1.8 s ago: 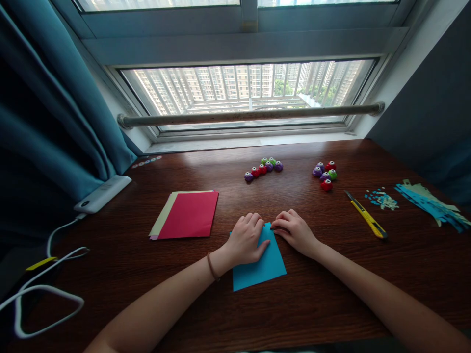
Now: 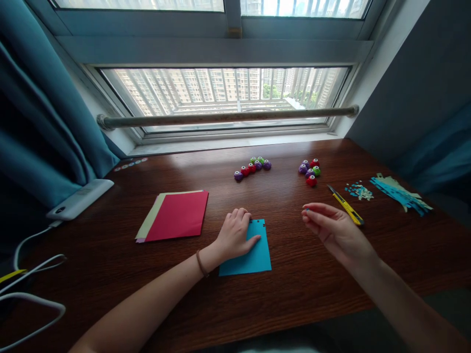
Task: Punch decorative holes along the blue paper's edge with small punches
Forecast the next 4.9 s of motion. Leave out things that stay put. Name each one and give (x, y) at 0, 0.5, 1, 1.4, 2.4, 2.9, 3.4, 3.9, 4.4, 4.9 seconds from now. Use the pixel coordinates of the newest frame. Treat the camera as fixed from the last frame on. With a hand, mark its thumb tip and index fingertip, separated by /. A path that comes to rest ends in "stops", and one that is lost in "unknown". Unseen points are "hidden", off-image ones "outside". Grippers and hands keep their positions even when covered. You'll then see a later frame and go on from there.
blue paper sheet: (246, 247) (259, 276) (233, 314) (237, 308) (264, 230) (264, 229) (264, 229) (266, 227) stops
small purple punch: (267, 165) (267, 165) (267, 165) (267, 165) (267, 165) (267, 165) (266, 162) (284, 203) stops
left hand: (260, 236)/(253, 223) (260, 237)/(254, 233) (248, 265)/(235, 266) (251, 258)/(239, 261) (264, 244)/(262, 221) (264, 243)/(263, 220) (262, 239)/(255, 210) stops
right hand: (310, 212)/(310, 205) (352, 188)/(354, 185) (354, 189)/(355, 188) (342, 189)/(341, 189) (292, 194)/(289, 192) (287, 176)/(284, 175) (265, 167)/(266, 162) (283, 208)/(282, 200) stops

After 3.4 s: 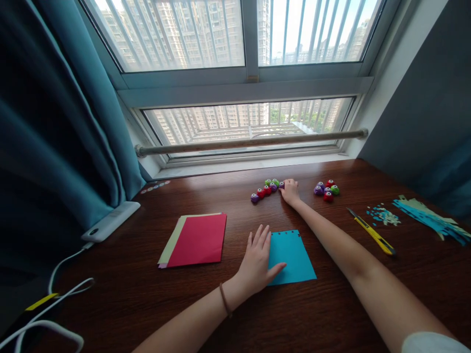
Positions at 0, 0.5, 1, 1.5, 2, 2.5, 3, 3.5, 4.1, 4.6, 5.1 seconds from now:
small purple punch: (283, 184) (306, 227) (308, 230) (308, 230) (306, 232) (304, 235) (303, 235) (301, 236) (301, 235) (302, 237) hidden
left hand: (286, 267)/(276, 235) (286, 267)/(275, 235) (286, 265)/(275, 235) (286, 264)/(275, 236) (286, 265)/(275, 236) (287, 267)/(273, 234) (287, 267)/(273, 234) (287, 268)/(274, 235) (287, 266)/(274, 235) (284, 256)/(276, 229) (300, 245)/(303, 234)
right hand: (281, 188)/(281, 184) (305, 232)/(303, 224) (307, 236)/(304, 225) (307, 236)/(304, 227) (307, 239)/(302, 230) (307, 240)/(302, 233) (306, 240)/(300, 233) (304, 242)/(298, 233) (304, 242)/(298, 233) (305, 243)/(298, 232) (309, 245)/(299, 235)

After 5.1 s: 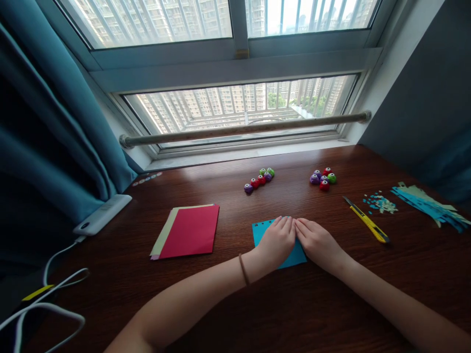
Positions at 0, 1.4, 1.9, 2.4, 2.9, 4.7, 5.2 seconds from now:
small purple punch: hidden (315, 204) (321, 200) (319, 184) stops
left hand: (292, 235)/(295, 223) (279, 253)/(275, 224) (278, 252)/(274, 225) (276, 251)/(274, 226) (276, 255)/(274, 227) stops
right hand: (301, 234)/(292, 225) (318, 207)/(315, 200) (319, 203)/(321, 197) (317, 188)/(320, 180) (292, 230)/(292, 230) unknown

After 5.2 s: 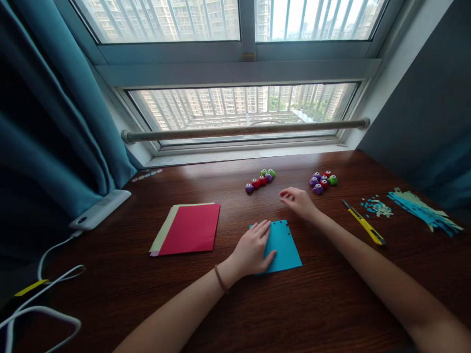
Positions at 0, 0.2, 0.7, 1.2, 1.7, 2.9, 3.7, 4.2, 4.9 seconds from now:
small purple punch: (249, 188) (249, 188) (256, 194) (297, 224) (299, 229) (297, 233) stops
left hand: (276, 254)/(275, 226) (281, 263)/(274, 227) (282, 268)/(275, 227) (281, 259)/(274, 225) stops
right hand: (282, 199)/(279, 195) (258, 194)/(251, 182) (257, 199)/(256, 192) (297, 230)/(295, 222) (296, 236)/(297, 226) (301, 235)/(293, 228) stops

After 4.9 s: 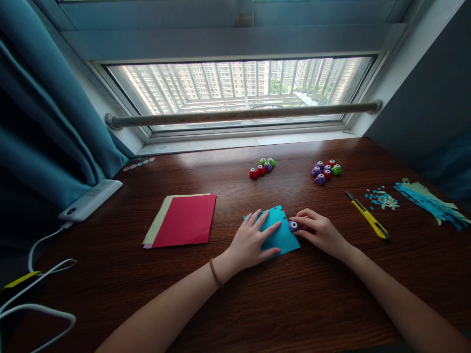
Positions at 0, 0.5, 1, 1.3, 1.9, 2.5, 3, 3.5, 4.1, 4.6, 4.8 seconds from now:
left hand: (279, 252)/(280, 222) (279, 253)/(283, 228) (279, 253)/(282, 226) (279, 252)/(283, 225) (279, 250)/(284, 229) (279, 250)/(283, 228) (280, 254)/(280, 223) (280, 255)/(281, 222) (278, 243)/(291, 222) (292, 246)/(298, 227) (294, 244)/(296, 229)

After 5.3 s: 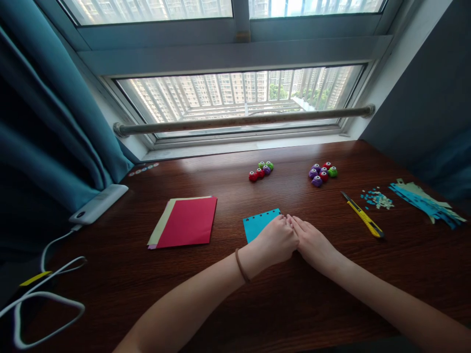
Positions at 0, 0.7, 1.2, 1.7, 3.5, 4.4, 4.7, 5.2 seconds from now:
small purple punch: hidden hidden (301, 211) (316, 189) (310, 184) stops
small red punch: (252, 176) (252, 176) (252, 176) (252, 176) (252, 176) (252, 176) (251, 177) (281, 209)
left hand: (294, 242)/(293, 232) (282, 247)/(293, 226) (276, 250)/(278, 223) (276, 251)/(278, 225) stops
right hand: (298, 236)/(287, 223) (295, 235)/(284, 224) (305, 216)/(302, 205) (317, 192)/(316, 185) (394, 178)/(390, 177) (258, 185)/(257, 173) (251, 179)/(249, 176) (281, 213)/(280, 205)

